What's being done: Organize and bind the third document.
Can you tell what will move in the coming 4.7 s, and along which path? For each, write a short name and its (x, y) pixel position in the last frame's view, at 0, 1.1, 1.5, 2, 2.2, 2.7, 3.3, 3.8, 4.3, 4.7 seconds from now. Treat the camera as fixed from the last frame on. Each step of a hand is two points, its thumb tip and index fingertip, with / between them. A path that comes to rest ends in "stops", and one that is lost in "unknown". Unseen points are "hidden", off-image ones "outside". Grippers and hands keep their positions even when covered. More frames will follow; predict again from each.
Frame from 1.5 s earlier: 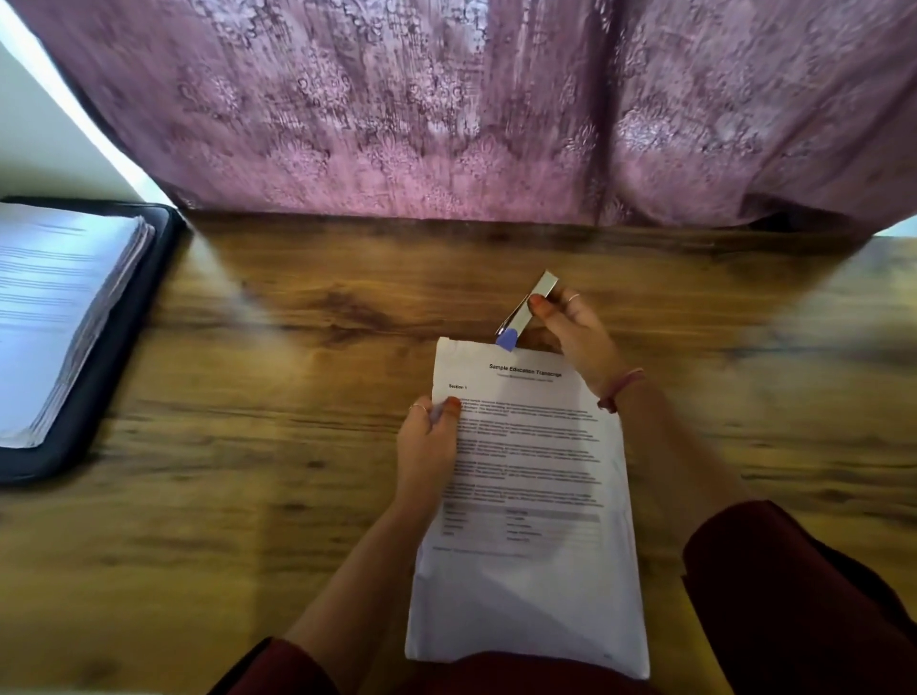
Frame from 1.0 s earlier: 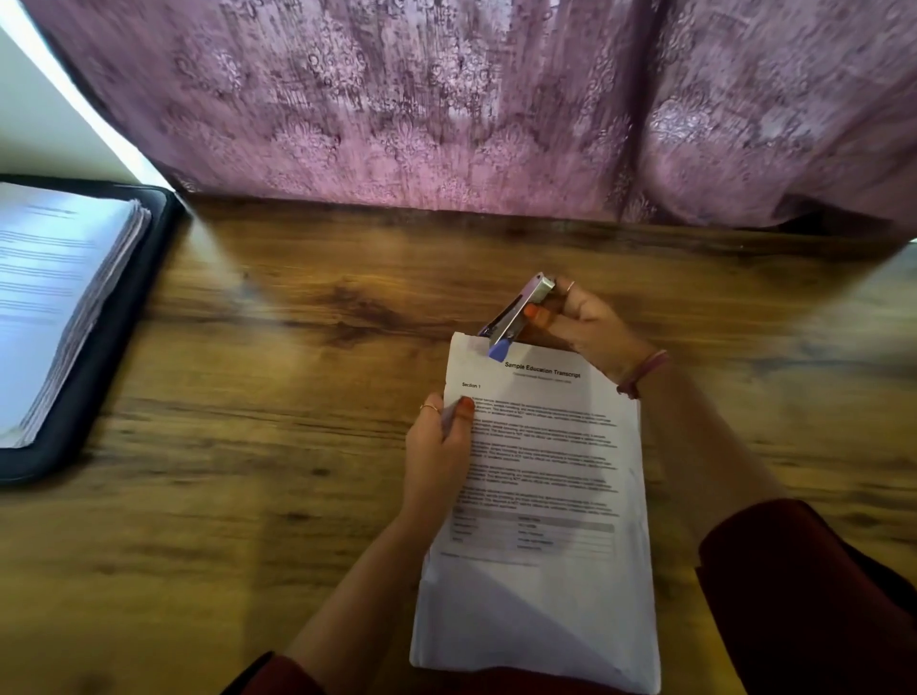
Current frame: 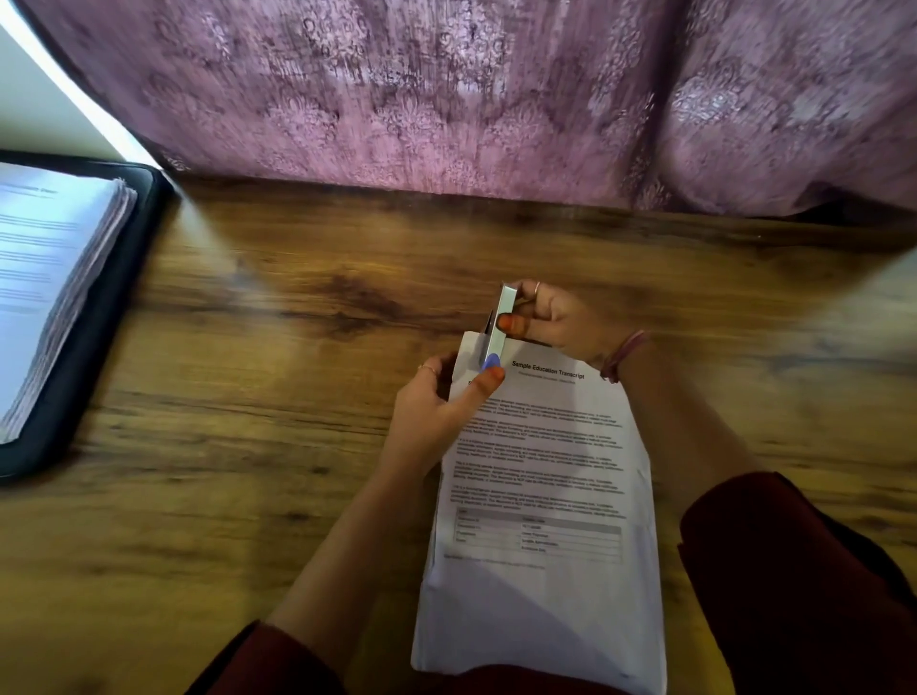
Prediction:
small silver stapler with blue tips: (500, 327) (493, 329) (489, 326) (489, 324) (494, 332) (485, 329) (479, 326) (483, 329) (488, 328) (495, 329)
left hand: (501, 373)/(474, 363) (508, 359)/(478, 390) (502, 357)/(476, 387) (501, 360)/(478, 388) (504, 381)/(484, 388) (494, 373)/(486, 384) (486, 367)/(475, 385) (486, 383)/(477, 374) (481, 377)/(471, 368) (480, 374)/(475, 367)
right hand: (505, 324)/(493, 304) (480, 357)/(474, 336) (476, 353)/(482, 333) (477, 351)/(478, 338) (481, 356)/(478, 338) (474, 355)/(471, 339) (470, 354)/(467, 330) (474, 349)/(469, 338) (462, 328)/(489, 336) (472, 313)/(489, 336)

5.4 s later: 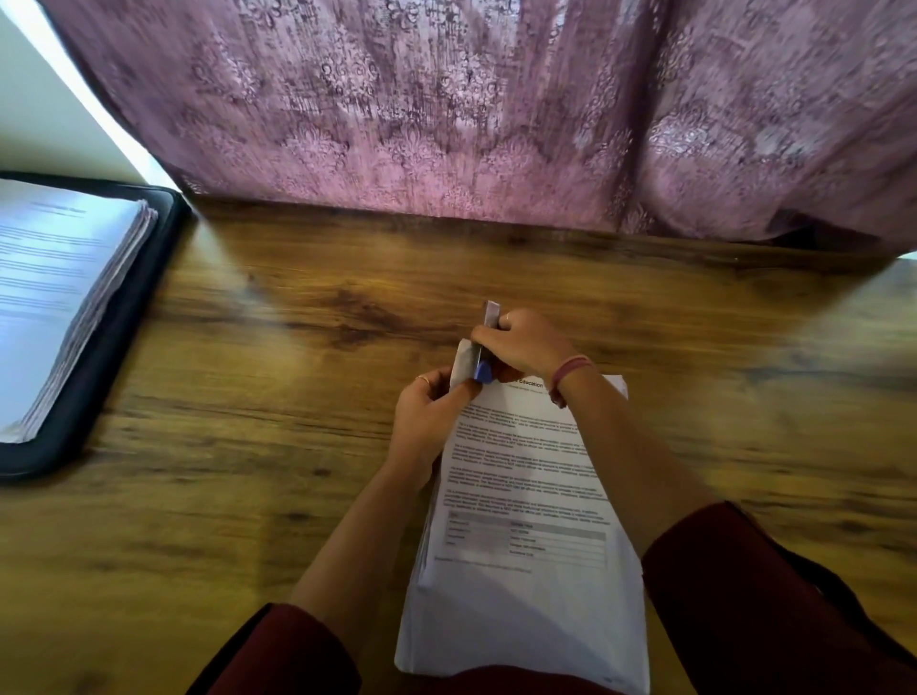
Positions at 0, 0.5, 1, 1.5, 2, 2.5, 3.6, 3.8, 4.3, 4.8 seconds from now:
printed transcript paper stack: (530, 512) (529, 509) (521, 504) (520, 502) (521, 501) (521, 519) (537, 535) stops
left hand: (480, 382)/(472, 375) (479, 383)/(476, 379) (487, 376)/(479, 375) (484, 376)/(479, 371) (488, 386)/(481, 376) (476, 386)/(478, 379) (476, 399)/(479, 389) (473, 399)/(475, 391) (483, 406)/(459, 375) (488, 403)/(467, 387)
right hand: (465, 328)/(480, 351) (470, 379)/(476, 369) (466, 378)/(469, 355) (468, 381)/(463, 357) (471, 376)/(466, 358) (473, 328)/(480, 334) (472, 331)/(487, 311) (465, 336)/(475, 302) (481, 377)/(477, 347) (468, 370)/(471, 357)

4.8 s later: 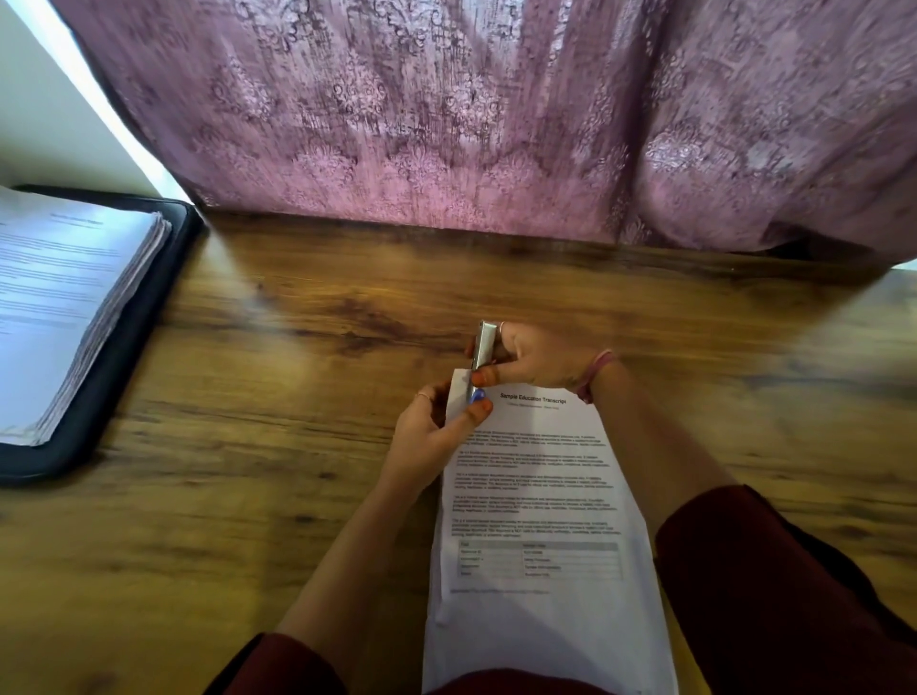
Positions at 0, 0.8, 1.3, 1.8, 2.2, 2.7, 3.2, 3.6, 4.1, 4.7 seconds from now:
left hand: (490, 408)/(469, 393) (480, 418)/(474, 420) (484, 400)/(463, 428) (484, 404)/(466, 428) (478, 418)/(471, 423) (472, 409)/(466, 428) (466, 409)/(463, 435) (474, 406)/(453, 393) (475, 400)/(460, 389) (459, 368)/(472, 394)
right hand: (470, 376)/(473, 363) (465, 397)/(463, 386) (465, 397)/(464, 371) (466, 399)/(464, 370) (455, 371)/(463, 376) (462, 355)/(476, 366) (455, 357)/(471, 363) (461, 354)/(473, 360) (469, 347)/(474, 343) (463, 354)/(480, 311)

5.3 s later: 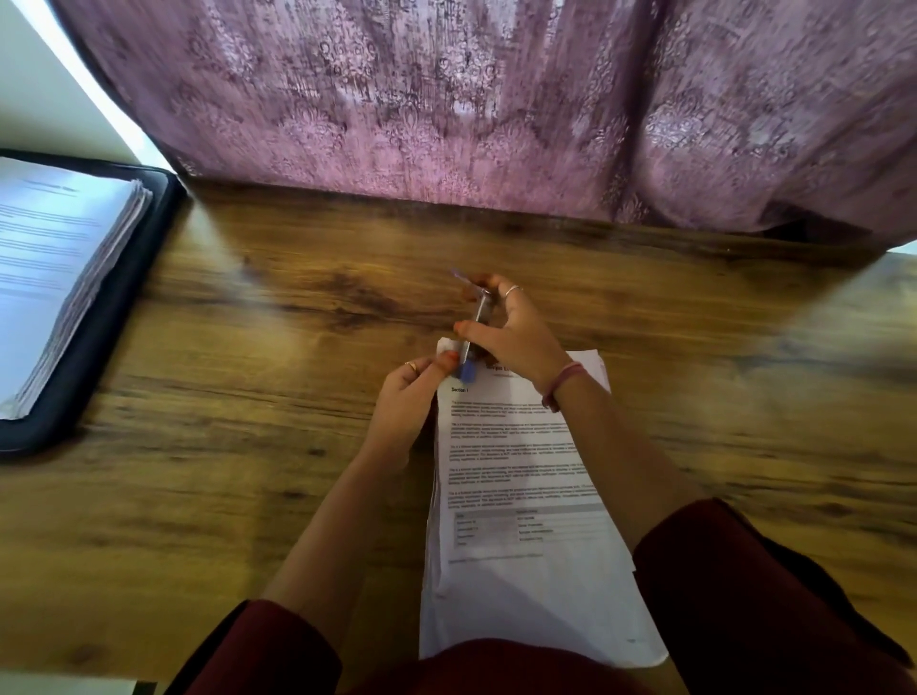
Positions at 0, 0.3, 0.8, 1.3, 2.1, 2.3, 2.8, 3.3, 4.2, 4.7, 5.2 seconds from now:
left hand: (455, 357)/(462, 376) (470, 387)/(457, 368) (471, 394)/(436, 368) (468, 376)/(458, 391) (474, 369)/(462, 393) (471, 368)/(455, 395) (470, 393)/(465, 391) (467, 383)/(460, 394) (470, 372)/(461, 356) (463, 368)/(437, 351) (462, 365)/(423, 355)
right hand: (455, 323)/(467, 279) (448, 336)/(454, 301) (468, 343)/(471, 334) (461, 343)/(459, 315) (457, 373)/(457, 343) (452, 368)/(456, 341) (455, 370)/(454, 345) (459, 335)/(466, 323) (463, 334)/(477, 332) (460, 332)/(477, 324) (465, 329)/(482, 322)

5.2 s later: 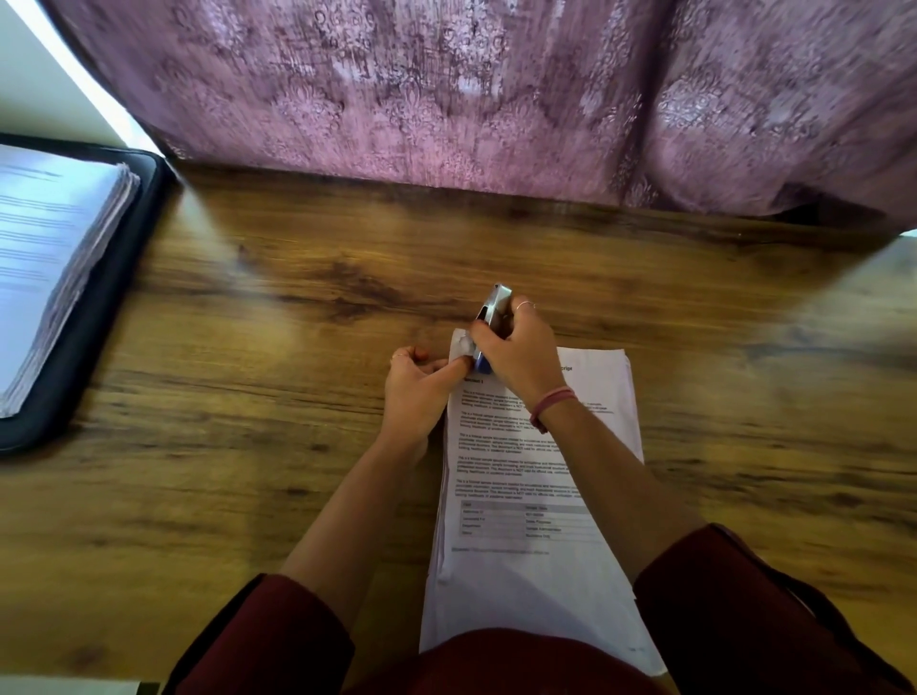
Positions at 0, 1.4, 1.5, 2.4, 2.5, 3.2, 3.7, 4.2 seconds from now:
small silver stapler with blue tips: (490, 327) (497, 330) (497, 330) (501, 332) (504, 334) (507, 341) (501, 336) (498, 327)
left hand: (468, 356)/(427, 346) (474, 360)/(438, 353) (473, 359)/(439, 353) (474, 362)/(464, 354) (471, 365)/(467, 355) (466, 369)/(464, 359) (467, 370)/(465, 360) (499, 374)/(460, 345)
right hand: (471, 320)/(488, 312) (493, 302)/(498, 320) (493, 303)/(500, 319) (492, 310)/(496, 310) (496, 313)/(497, 306) (504, 321)/(499, 313) (484, 308)/(493, 318) (475, 300)/(497, 320)

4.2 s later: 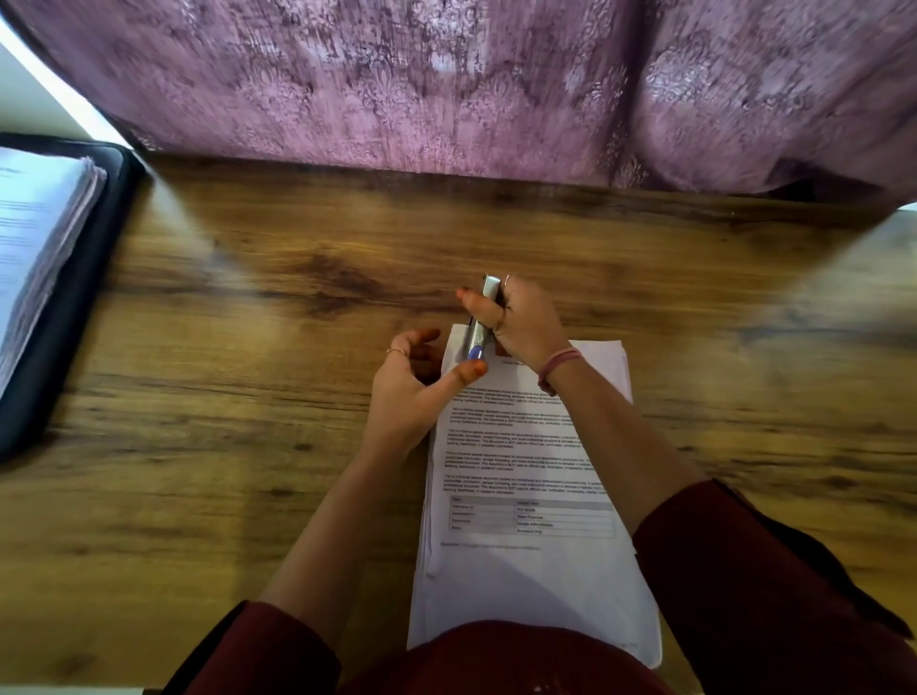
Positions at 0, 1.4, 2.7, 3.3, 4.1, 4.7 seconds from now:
left hand: (484, 367)/(445, 338) (485, 349)/(450, 380) (466, 356)/(455, 343) (463, 347)/(462, 350) (456, 343)/(444, 332) (474, 360)/(459, 337)
right hand: (458, 290)/(482, 311) (468, 352)/(462, 331) (470, 307)/(481, 302) (473, 309)/(485, 267) (462, 302)/(473, 255) (465, 309)/(460, 289)

